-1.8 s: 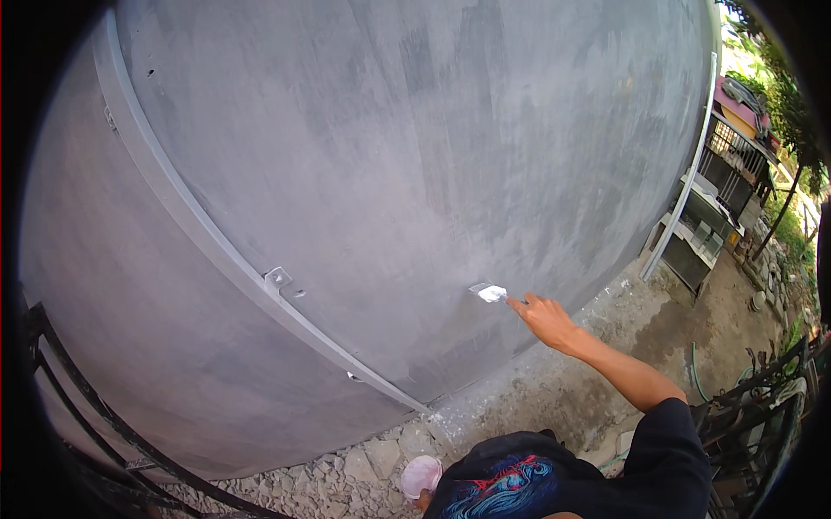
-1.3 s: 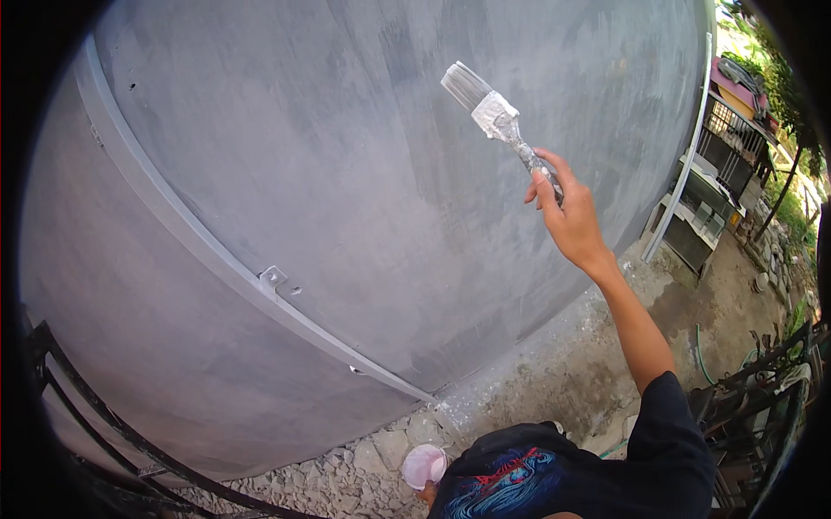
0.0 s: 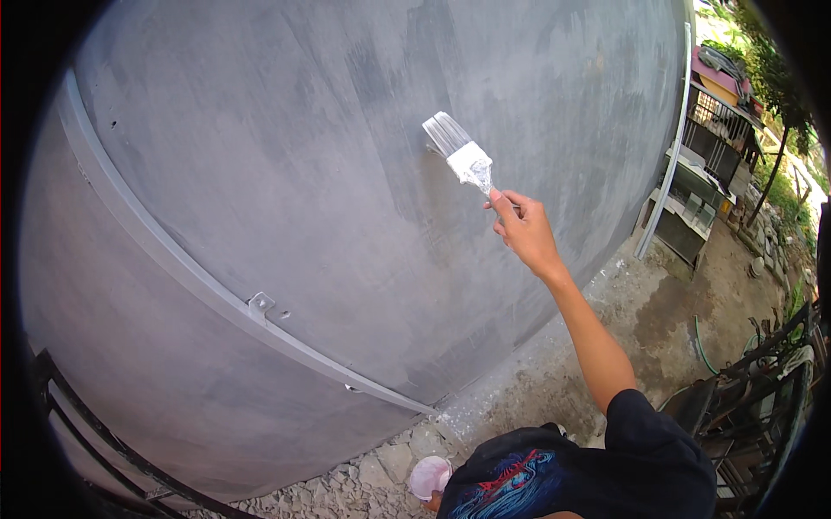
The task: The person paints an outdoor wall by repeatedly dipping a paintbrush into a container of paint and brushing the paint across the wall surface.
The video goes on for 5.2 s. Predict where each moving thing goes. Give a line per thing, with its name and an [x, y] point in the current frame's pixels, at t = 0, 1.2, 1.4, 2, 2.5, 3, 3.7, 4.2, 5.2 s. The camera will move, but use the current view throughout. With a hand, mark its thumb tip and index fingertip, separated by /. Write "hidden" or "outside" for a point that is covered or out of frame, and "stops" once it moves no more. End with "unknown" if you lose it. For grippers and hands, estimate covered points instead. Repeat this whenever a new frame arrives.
paintbrush crusted with white paint: [473, 166] [512, 203] [500, 236] [532, 302] [503, 222] [501, 258] [581, 313] [586, 300] [540, 342]
small paint bucket with yellow label: [430, 477] [450, 461] [447, 462] [453, 469] [455, 421] [476, 394] [541, 302] [575, 264] [521, 318]
left hand: [409, 471]/[403, 471] [444, 465]/[437, 467] [450, 479]/[440, 483] [449, 487]/[438, 487] [450, 446]/[438, 441] [462, 420]/[451, 410] [510, 301]/[506, 281] [555, 284]/[566, 254] [514, 349]/[516, 322]
right hand: [494, 197]/[487, 216] [534, 225]/[522, 241] [522, 253]/[517, 267] [546, 312]/[543, 324] [522, 237]/[512, 250] [515, 275]/[511, 282] [606, 332]/[599, 317] [604, 327]/[598, 310] [567, 351]/[557, 342]

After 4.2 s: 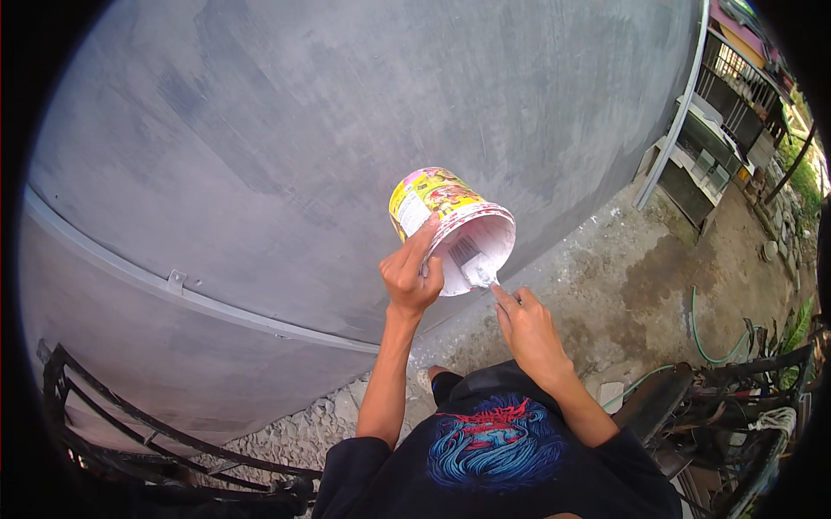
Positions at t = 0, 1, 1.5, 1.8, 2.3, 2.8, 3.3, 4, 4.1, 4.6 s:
paintbrush crusted with white paint: [482, 272] [431, 312] [394, 344] [363, 327] [302, 235] [248, 190] [351, 264] [283, 208] [322, 242] [278, 230]
small paint bucket with yellow label: [452, 231] [398, 286] [359, 322] [338, 359] [333, 373] [331, 359] [333, 363] [335, 364] [336, 365] [326, 365]
left hand: [425, 254]/[433, 220] [390, 319]/[387, 292] [356, 353]/[342, 331] [325, 387]/[311, 380] [315, 395]/[306, 389] [311, 376]/[303, 367] stops
right hand: [502, 311]/[499, 287] [460, 328]/[453, 314] [421, 345]/[415, 336] [393, 327]/[390, 324] [328, 273]/[317, 254] [276, 231]/[265, 206] [362, 288]/[362, 272] [305, 253]/[298, 229] [338, 276]/[333, 255] [298, 258]/[294, 239]

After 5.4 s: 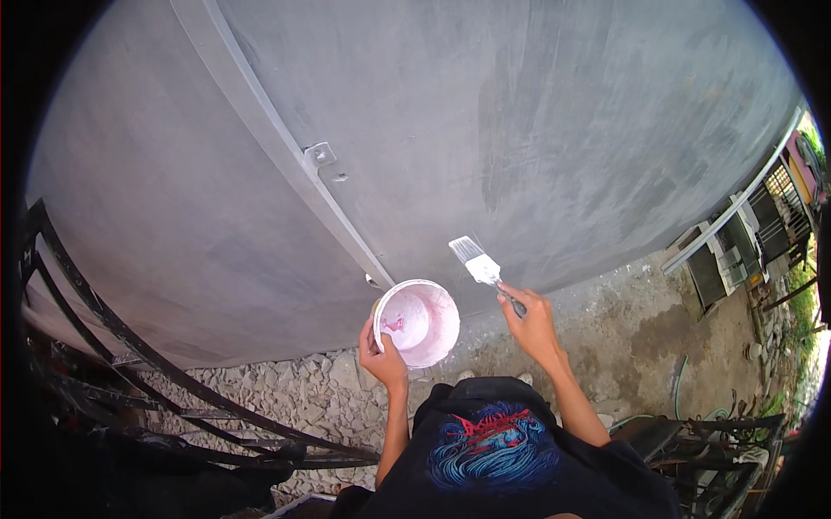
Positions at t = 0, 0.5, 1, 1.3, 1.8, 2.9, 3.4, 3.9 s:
paintbrush crusted with white paint: [486, 271] [456, 317] [430, 334] [472, 279] [489, 225] [474, 240] [480, 135] [447, 317]
small paint bucket with yellow label: [415, 323] [423, 289] [407, 297] [389, 323] [403, 337] [405, 341] [410, 340] [394, 334]
left hand: [383, 334]/[372, 317] [407, 323]/[397, 298] [390, 329]/[377, 310] [363, 345]/[347, 330] [376, 357]/[362, 343] [376, 360]/[363, 345] [382, 358]/[368, 342] [368, 346]/[354, 330]
right hand: [506, 300]/[505, 283] [477, 345]/[473, 326] [465, 344]/[459, 331] [511, 303]/[502, 291] [504, 257]/[502, 241] [487, 267]/[483, 251] [502, 198]/[500, 169] [485, 336]/[478, 320]

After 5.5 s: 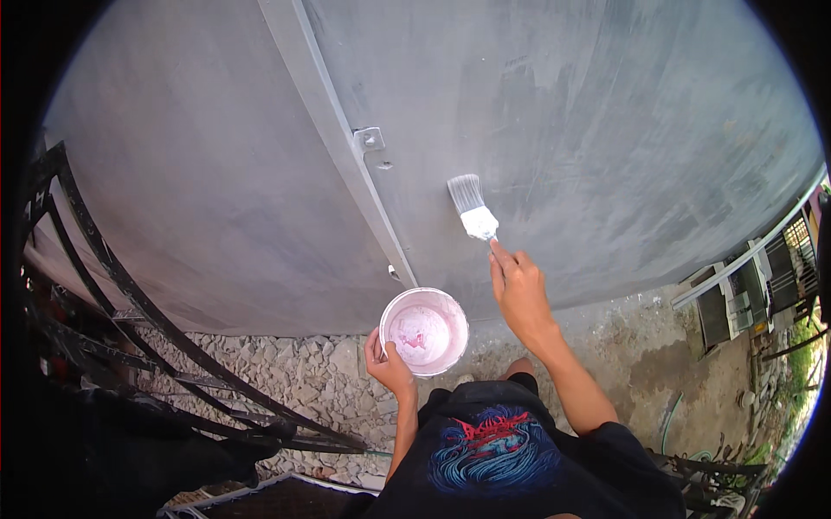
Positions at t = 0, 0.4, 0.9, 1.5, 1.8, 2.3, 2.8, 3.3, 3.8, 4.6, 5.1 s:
paintbrush crusted with white paint: [482, 224] [501, 124] [458, 264] [468, 222] [501, 209] [534, 208] [585, 153] [650, 47] [508, 304] [516, 266] [644, 27]
small paint bucket with yellow label: [423, 332] [420, 334] [411, 341] [414, 341] [411, 337] [421, 339] [431, 331] [451, 329] [440, 286] [435, 288] [453, 307]
left hand: [388, 344]/[377, 329] [385, 346]/[374, 332] [379, 351]/[368, 337] [382, 352]/[371, 337] [379, 348]/[368, 333] [387, 346]/[378, 331] [397, 335]/[390, 320] [416, 331]/[408, 313] [400, 293]/[389, 272] [394, 299]/[383, 277] [414, 308]/[409, 292]
right hand: [498, 258]/[497, 238] [524, 182]/[522, 156] [475, 284]/[471, 268] [486, 263]/[484, 239] [522, 247]/[519, 229] [541, 253]/[543, 231] [603, 196]/[601, 182] [656, 110]/[658, 89] [546, 333]/[538, 315] [560, 289]/[551, 274] [676, 84]/[673, 68]

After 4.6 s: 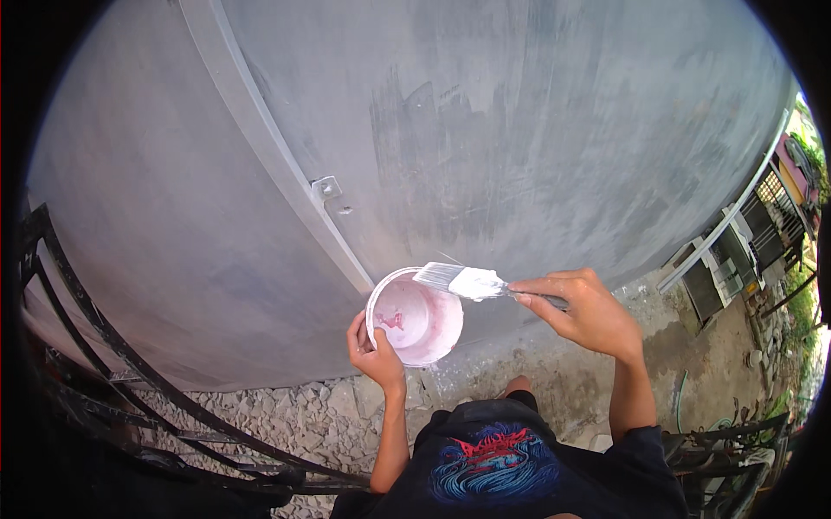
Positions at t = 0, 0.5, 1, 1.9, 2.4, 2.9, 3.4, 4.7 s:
paintbrush crusted with white paint: [482, 284] [568, 30] [562, 1] outside [486, 271] [457, 301] [439, 305] [486, 63]
small paint bucket with yellow label: [414, 317] [437, 333] [435, 339] [437, 341] [431, 314] [419, 282] [405, 288] [418, 335]
left hand: [377, 332]/[363, 313] [399, 339]/[391, 325] [400, 344]/[392, 329] [402, 346]/[393, 330] [391, 318]/[379, 299] [385, 322]/[362, 299] [382, 335]/[356, 316] [378, 342]/[367, 327]
right hand: [527, 298]/[518, 286] [607, 79]/[603, 64] [616, 22]/[612, 17] outside [544, 289]/[539, 280] [521, 329]/[485, 299] [509, 326]/[475, 302] [539, 83]/[542, 85]

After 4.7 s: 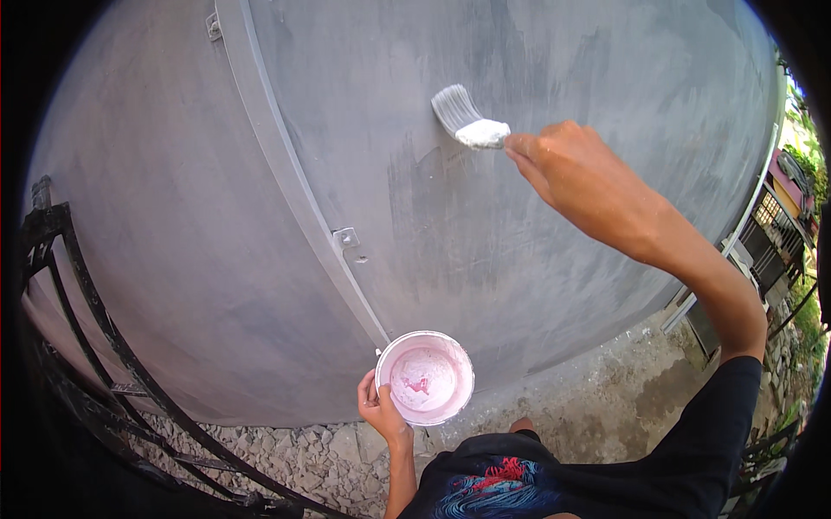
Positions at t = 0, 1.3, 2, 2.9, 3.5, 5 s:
paintbrush crusted with white paint: [487, 134] [456, 95] [460, 233] [469, 36] [448, 82] [449, 370]
small paint bucket with yellow label: [425, 378] [426, 383] [426, 378] [422, 378] [411, 388] [408, 362]
left hand: [387, 383]/[376, 369] [388, 388]/[378, 374] [391, 380]/[379, 370] [387, 376]/[375, 370] [375, 386]/[365, 381] [372, 367]/[357, 361]
right hand: [530, 150]/[534, 150] [503, 126]/[500, 116] [496, 227]/[496, 223] [516, 107]/[500, 78] [506, 156]/[478, 122] [494, 363]/[483, 352]

